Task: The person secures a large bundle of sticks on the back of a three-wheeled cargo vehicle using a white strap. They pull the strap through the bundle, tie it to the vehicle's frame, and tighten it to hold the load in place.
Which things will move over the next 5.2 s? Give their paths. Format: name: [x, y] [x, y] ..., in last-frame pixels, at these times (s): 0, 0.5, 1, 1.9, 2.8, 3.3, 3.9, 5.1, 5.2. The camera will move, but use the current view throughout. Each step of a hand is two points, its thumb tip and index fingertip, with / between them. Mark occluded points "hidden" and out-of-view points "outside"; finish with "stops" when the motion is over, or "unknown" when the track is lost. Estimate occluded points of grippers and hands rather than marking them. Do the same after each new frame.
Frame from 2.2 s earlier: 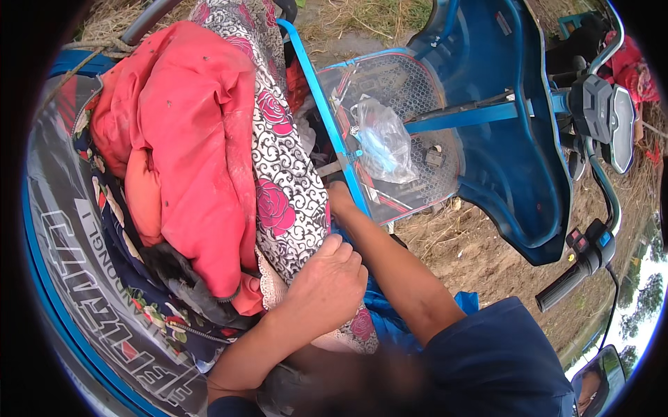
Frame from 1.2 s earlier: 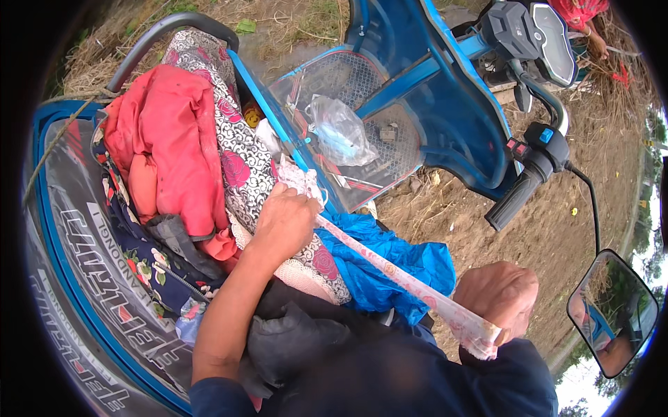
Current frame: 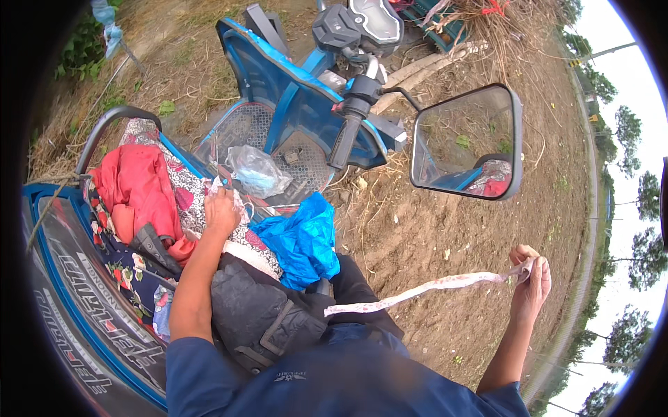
white floral cloth strip: [438, 285] [513, 238] [437, 232] [215, 194] [460, 197] [441, 262] [423, 265] [457, 245] [463, 241]
rose-patterned seat cushion: [196, 203] [195, 200] [202, 204] [188, 197] [200, 200] [200, 204] [321, 236] stops
bright blue cloth: [303, 240] [303, 240] [303, 240] [261, 239] hidden hidden hidden hidden hidden
left hand: [238, 209]/[232, 200] [239, 205]/[231, 205] [247, 207]/[241, 211] [235, 230]/[228, 231] [255, 217]/[248, 219] [255, 216]/[243, 219] [280, 217]/[271, 216] [470, 255]/[468, 259] [479, 251]/[476, 255]
right hand: [541, 257]/[529, 255] [580, 229]/[569, 232] [499, 247]/[489, 254] [228, 242]/[227, 239] [515, 256]/[507, 259] [494, 264]/[485, 270] [473, 252]/[460, 256] [529, 233]/[523, 235] [533, 232]/[527, 230]

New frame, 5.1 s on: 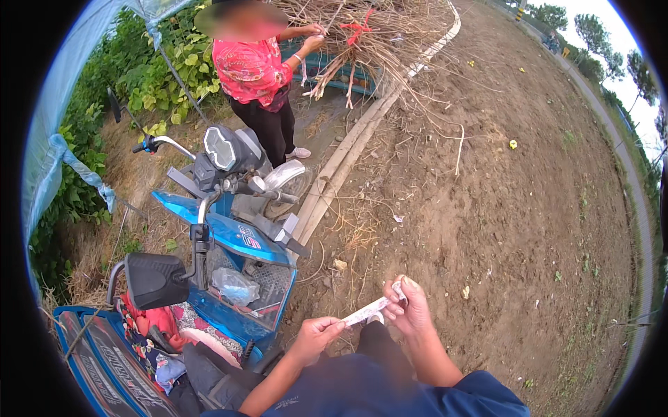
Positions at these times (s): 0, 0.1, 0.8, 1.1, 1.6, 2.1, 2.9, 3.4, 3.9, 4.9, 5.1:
white floral cloth strip: [369, 310] [375, 304] [392, 246] [367, 200] [352, 142] [356, 96] [335, 71] [313, 75] [305, 77] stops
left hand: [342, 324]/[349, 327] [353, 317]/[359, 320] [391, 257]/[395, 262] [361, 225]/[365, 227] [333, 189]/[336, 193] [331, 190]/[331, 190] [349, 233]/[348, 235] [359, 237]/[360, 239] [357, 250]/[360, 251] [356, 138]/[354, 141] [352, 106]/[350, 108]
right hand: [406, 280]/[398, 286] [415, 275]/[407, 276] [437, 193]/[429, 192] [419, 120]/[416, 123] [410, 57]/[408, 62] [392, 27]/[390, 29] [356, 22]/[355, 25] [340, 23]/[339, 25] [367, 52]/[366, 54] [363, 83]/[361, 86] [358, 78]/[355, 82]

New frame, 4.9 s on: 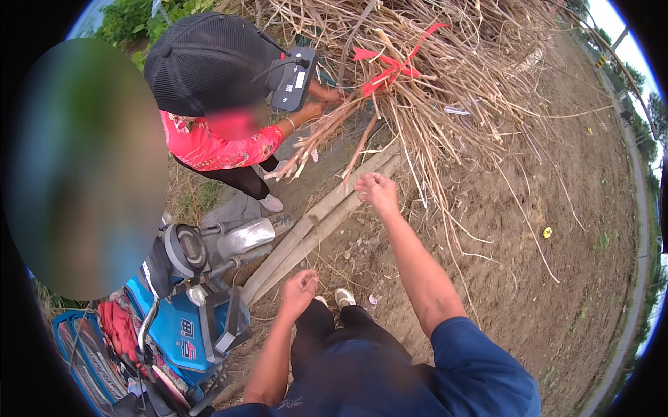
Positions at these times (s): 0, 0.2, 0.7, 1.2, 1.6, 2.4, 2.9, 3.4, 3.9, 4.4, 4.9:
long grey-white strap: [353, 36] [353, 36] [353, 36] [353, 36] [350, 53] [361, 63] [385, 86] [378, 86] [351, 128] [356, 149] [372, 124]
white floral cloth tie: hidden hidden hidden hidden hidden [379, 127] [406, 143] [414, 156] [384, 148] [361, 142] [364, 145]
left hand: [315, 280]/[315, 274] [323, 232]/[323, 226] [333, 135]/[334, 130] [344, 98]/[343, 93] [353, 86]/[350, 89] [364, 84]/[364, 91] [384, 111]/[380, 118] [383, 112]/[378, 121] [362, 127]/[360, 135] [363, 128]/[358, 137] [369, 132]/[363, 138]
right hand: [365, 175]/[361, 177] [362, 158]/[358, 158] [360, 126]/[361, 122] [356, 116]/[352, 115] [356, 127]/[353, 133] [389, 132]/[393, 127] [429, 143]/[425, 141] [422, 153]/[416, 157] [370, 170]/[370, 175] [373, 165]/[371, 171] [368, 159]/[365, 163]

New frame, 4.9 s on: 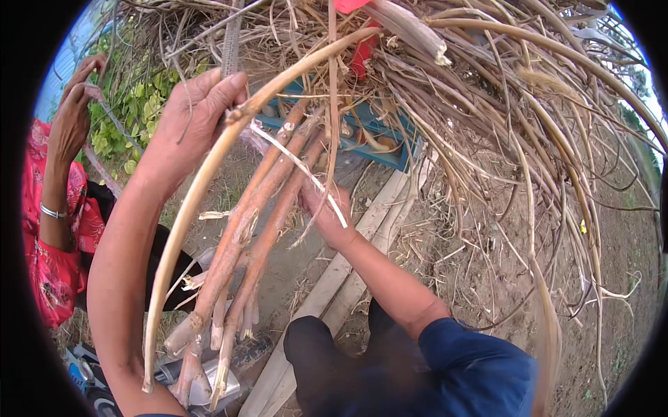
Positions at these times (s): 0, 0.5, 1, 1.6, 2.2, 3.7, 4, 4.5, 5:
long grey-white strap: [232, 47] [240, 81] [254, 45] [279, 60] [268, 63] [289, 89] [318, 44] outside outside
white floral cloth tie: [256, 141] hidden hidden hidden hidden [349, 147] [329, 121] [297, 81] [348, 64]
left hand: [237, 79]/[236, 114] [258, 94]/[256, 120] [279, 83]/[278, 104] [302, 76]/[303, 81] [275, 81]/[276, 89] [290, 86]/[291, 96] [303, 82]/[304, 88] [318, 90]/[319, 77] [306, 77]/[313, 83]
right hand: [303, 190]/[303, 203] [292, 181]/[298, 187] [314, 156]/[324, 150] [348, 123]/[351, 108] [356, 147]/[363, 147] [366, 156]/[366, 159] [300, 105]/[302, 105] [303, 87]/[311, 77] [323, 91]/[327, 74]

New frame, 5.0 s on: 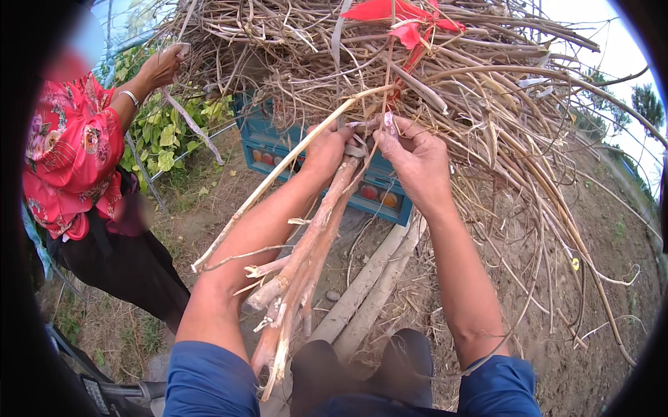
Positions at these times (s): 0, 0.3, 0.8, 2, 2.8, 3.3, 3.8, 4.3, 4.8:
long grey-white strap: [337, 57] [339, 54] [336, 46] [340, 77] [341, 77] [342, 71] [340, 73] [339, 78] [343, 72]
white floral cloth tie: [387, 123] [360, 166] [354, 167] [357, 170] stops
left hand: [350, 130]/[354, 135] [347, 133]/[355, 134] [344, 131]/[352, 131] stops
right hand: [380, 136]/[379, 127] [382, 160]/[378, 156] [360, 141]/[360, 132] [351, 138]/[353, 133] [355, 132]/[356, 128] [357, 132]/[358, 129] [354, 128]/[357, 125] [354, 133]/[361, 135] [361, 133]/[362, 124]

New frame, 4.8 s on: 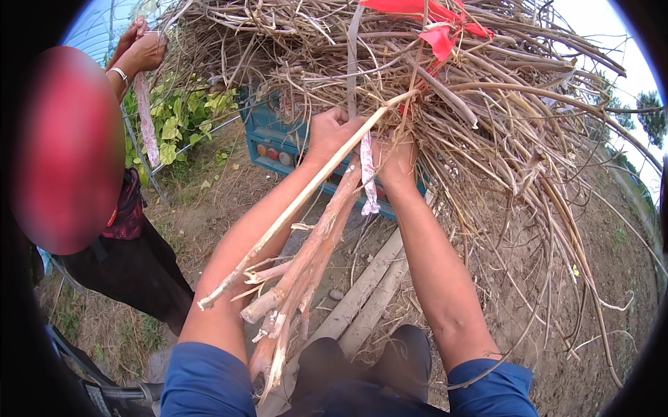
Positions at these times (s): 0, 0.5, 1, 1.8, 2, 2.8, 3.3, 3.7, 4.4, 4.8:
long grey-white strap: [352, 68] [352, 69] [353, 79] [358, 70] [360, 62] [363, 61] [363, 65] [361, 56] [357, 47] [359, 49]
white floral cloth tie: [367, 172] [367, 173] [363, 162] [366, 139] [365, 133] [365, 142] [371, 141] [374, 133] [360, 124] [352, 131]
left hand: [362, 121]/[357, 127] [348, 122]/[354, 122] [343, 135]/[347, 141] [358, 150]/[361, 156] [362, 151]/[369, 152] [362, 152]/[364, 151] [363, 141]/[354, 137] [365, 137]/[357, 128] [346, 135]/[351, 130] [327, 148]/[318, 151]
right hand: [370, 134]/[371, 124] [368, 135]/[368, 127] [363, 134]/[365, 130] [380, 159]/[389, 150] [363, 145]/[373, 143] [372, 151]/[372, 170] [423, 140]/[406, 138] [410, 137]/[395, 129] [386, 115]/[373, 115] [398, 140]/[397, 135]

